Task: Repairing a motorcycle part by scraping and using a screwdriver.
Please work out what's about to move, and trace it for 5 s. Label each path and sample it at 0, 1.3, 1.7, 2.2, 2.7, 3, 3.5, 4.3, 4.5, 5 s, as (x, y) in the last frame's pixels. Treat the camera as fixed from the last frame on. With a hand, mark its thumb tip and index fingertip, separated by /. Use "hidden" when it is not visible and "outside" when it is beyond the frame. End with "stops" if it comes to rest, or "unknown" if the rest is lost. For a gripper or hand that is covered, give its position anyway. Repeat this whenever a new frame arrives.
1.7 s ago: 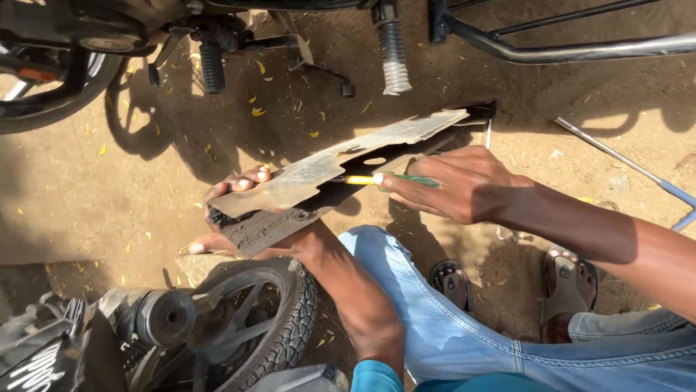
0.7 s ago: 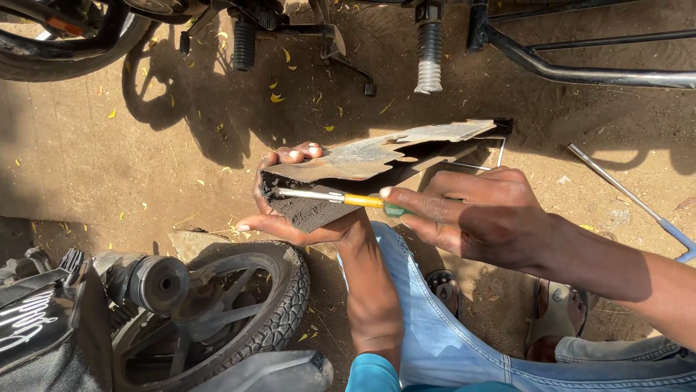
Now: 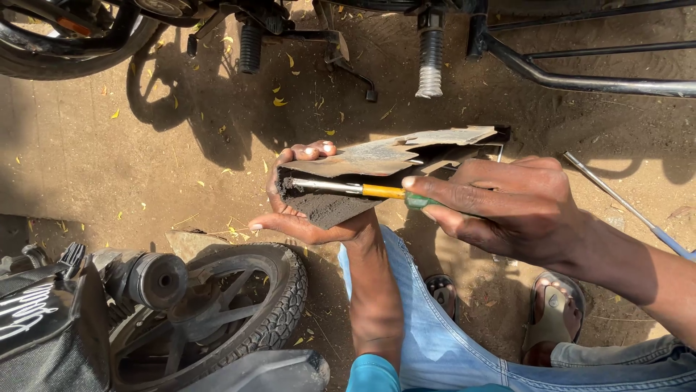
dusty metal chain guard: (378, 166) (387, 169) (391, 171) (381, 170) (381, 161) (364, 166) (359, 168) (369, 170) (372, 168) (372, 165)
green and yellow screwdriver: (381, 192) (388, 202) (375, 212) (381, 209) (370, 189) (388, 191) (382, 196) (399, 178) (389, 194) (398, 180)
left hand: (251, 235)/(287, 159) (250, 242)/(289, 171) (242, 240)/(287, 167) (241, 234)/(282, 166) (248, 214)/(284, 150) (248, 204)/(289, 143) (242, 204)/(285, 150) (239, 201)/(276, 154) (240, 203)/(280, 153) (243, 203)/(282, 149)
right hand: (432, 216)/(416, 184) (434, 229)/(421, 197) (425, 233)/(410, 220) (426, 231)/(409, 218) (407, 210)/(392, 192) (424, 206)/(408, 199) (416, 215)/(403, 214) (421, 193)/(408, 183) (417, 211)/(405, 204) (426, 194)/(414, 189)

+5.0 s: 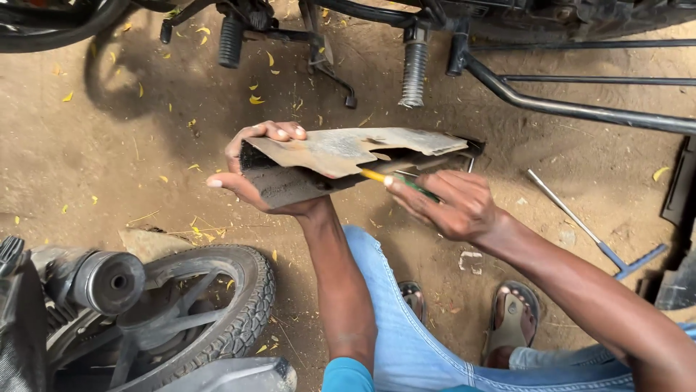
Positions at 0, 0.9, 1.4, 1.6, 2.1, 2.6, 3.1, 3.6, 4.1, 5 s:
dusty metal chain guard: (348, 158) (328, 141) (346, 99) (330, 110) (356, 80) (361, 81) (366, 75) (355, 93) (333, 109) (349, 107)
green and yellow screwdriver: (373, 175) (409, 148) (409, 126) (429, 146) (381, 125) (387, 145) (348, 130) (373, 153) (392, 143) (390, 143)
left hand: (208, 191)/(255, 135) (215, 153)/(270, 103) (241, 83)/(309, 57) (236, 82)/(304, 63) (302, 45)/(316, 26) (291, 38)/(315, 30) (291, 42)/(315, 37) (281, 59)/(307, 62) (271, 76)/(305, 73) (277, 76)/(304, 71)
right hand: (398, 191)/(389, 183) (429, 168)/(420, 151) (421, 150)/(421, 127) (442, 168)/(443, 149) (394, 158)/(397, 142) (400, 179)/(401, 160) (366, 165)/(364, 145) (391, 189)/(389, 167) (406, 173)/(401, 148) (410, 175)/(400, 150)

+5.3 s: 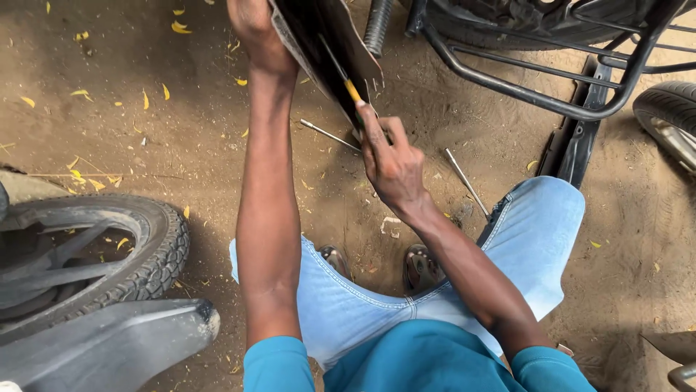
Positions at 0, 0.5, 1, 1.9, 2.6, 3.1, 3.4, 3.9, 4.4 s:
dusty metal chain guard: (328, 52) (307, 51) (325, 56) (327, 61) (328, 83) (329, 85) (326, 82) (317, 85) (317, 78)
green and yellow screwdriver: (352, 91) (349, 121) (355, 124) (341, 111) (345, 144) (345, 152) (339, 154) (347, 154) (373, 141)
left hand: (261, 4)/(286, 6) outside outside (207, 3)/(320, 7) (160, 12)/(289, 7) (168, 16)/(291, 9) (169, 19)/(286, 5) (141, 16)/(264, 11) (128, 3)/(265, 8)
right hand: (364, 136)/(364, 108) (364, 156)/(358, 128) (369, 166)/(368, 141) (358, 153)/(358, 124) (363, 178)/(366, 155) (367, 188)/(367, 166) (369, 192)/(362, 163) (366, 187)/(359, 164) (384, 170)/(387, 144)

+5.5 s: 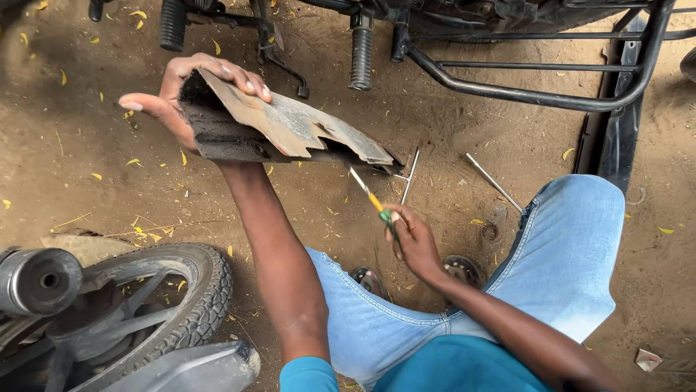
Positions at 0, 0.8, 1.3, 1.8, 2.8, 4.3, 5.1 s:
dusty metal chain guard: (283, 125) (283, 128) (288, 136) (299, 140) stops
green and yellow screwdriver: (375, 203) (373, 208) (380, 222) (322, 191) (332, 184) (337, 178) (316, 210)
left hand: (120, 113)/(214, 79) (117, 117)/(213, 85) (132, 121)/(226, 90) (139, 122)/(234, 95) (149, 121)/(243, 96) (139, 118)/(217, 90) (138, 126)/(227, 98)
right hand: (396, 220)/(384, 209) (386, 230)/(384, 219) (389, 240)/(391, 222) (339, 219)/(342, 193) (346, 206)/(347, 186) (352, 202)/(355, 182) (338, 238)/(341, 214)

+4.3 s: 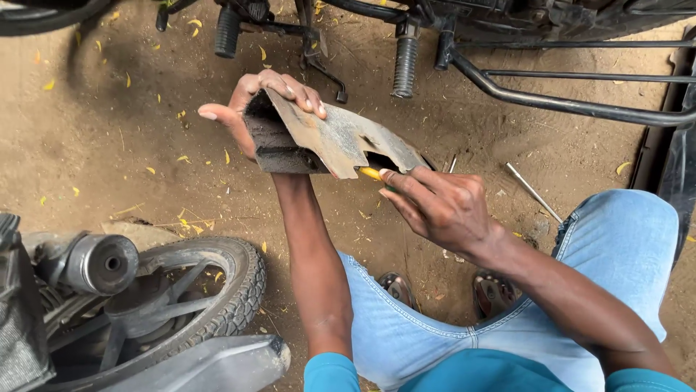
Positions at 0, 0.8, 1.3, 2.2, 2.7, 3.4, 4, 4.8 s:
green and yellow screwdriver: (370, 173) (348, 203) (357, 201) (351, 215) (367, 196) (360, 201) (387, 177) (391, 216)
left hand: (197, 116)/(263, 90) (196, 123)/(271, 97) (200, 127)/(280, 101) (196, 127)/(275, 98) (190, 124)/(270, 96) (191, 126)/(275, 94) (183, 126)/(266, 93) (172, 130)/(250, 96)
right hand: (384, 197)/(388, 178) (368, 231)/(370, 208) (372, 226)/(374, 205) (373, 248)/(372, 218) (390, 225)/(386, 201) (390, 229)/(375, 212) (400, 197)/(403, 181) (408, 228)/(389, 230)

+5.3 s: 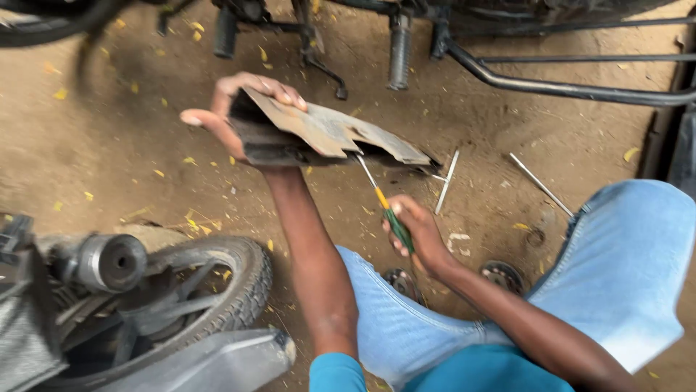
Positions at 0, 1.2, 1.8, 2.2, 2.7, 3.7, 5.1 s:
green and yellow screwdriver: (383, 198) (340, 180) (343, 184) (359, 185) (356, 204) (343, 183) (334, 183)
right hand: (397, 207)/(386, 210) (360, 205)/(359, 180) (366, 210)/(361, 183) (374, 213)/(373, 191) (387, 230)/(369, 209) (369, 216)/(362, 186) (363, 224)/(348, 190)

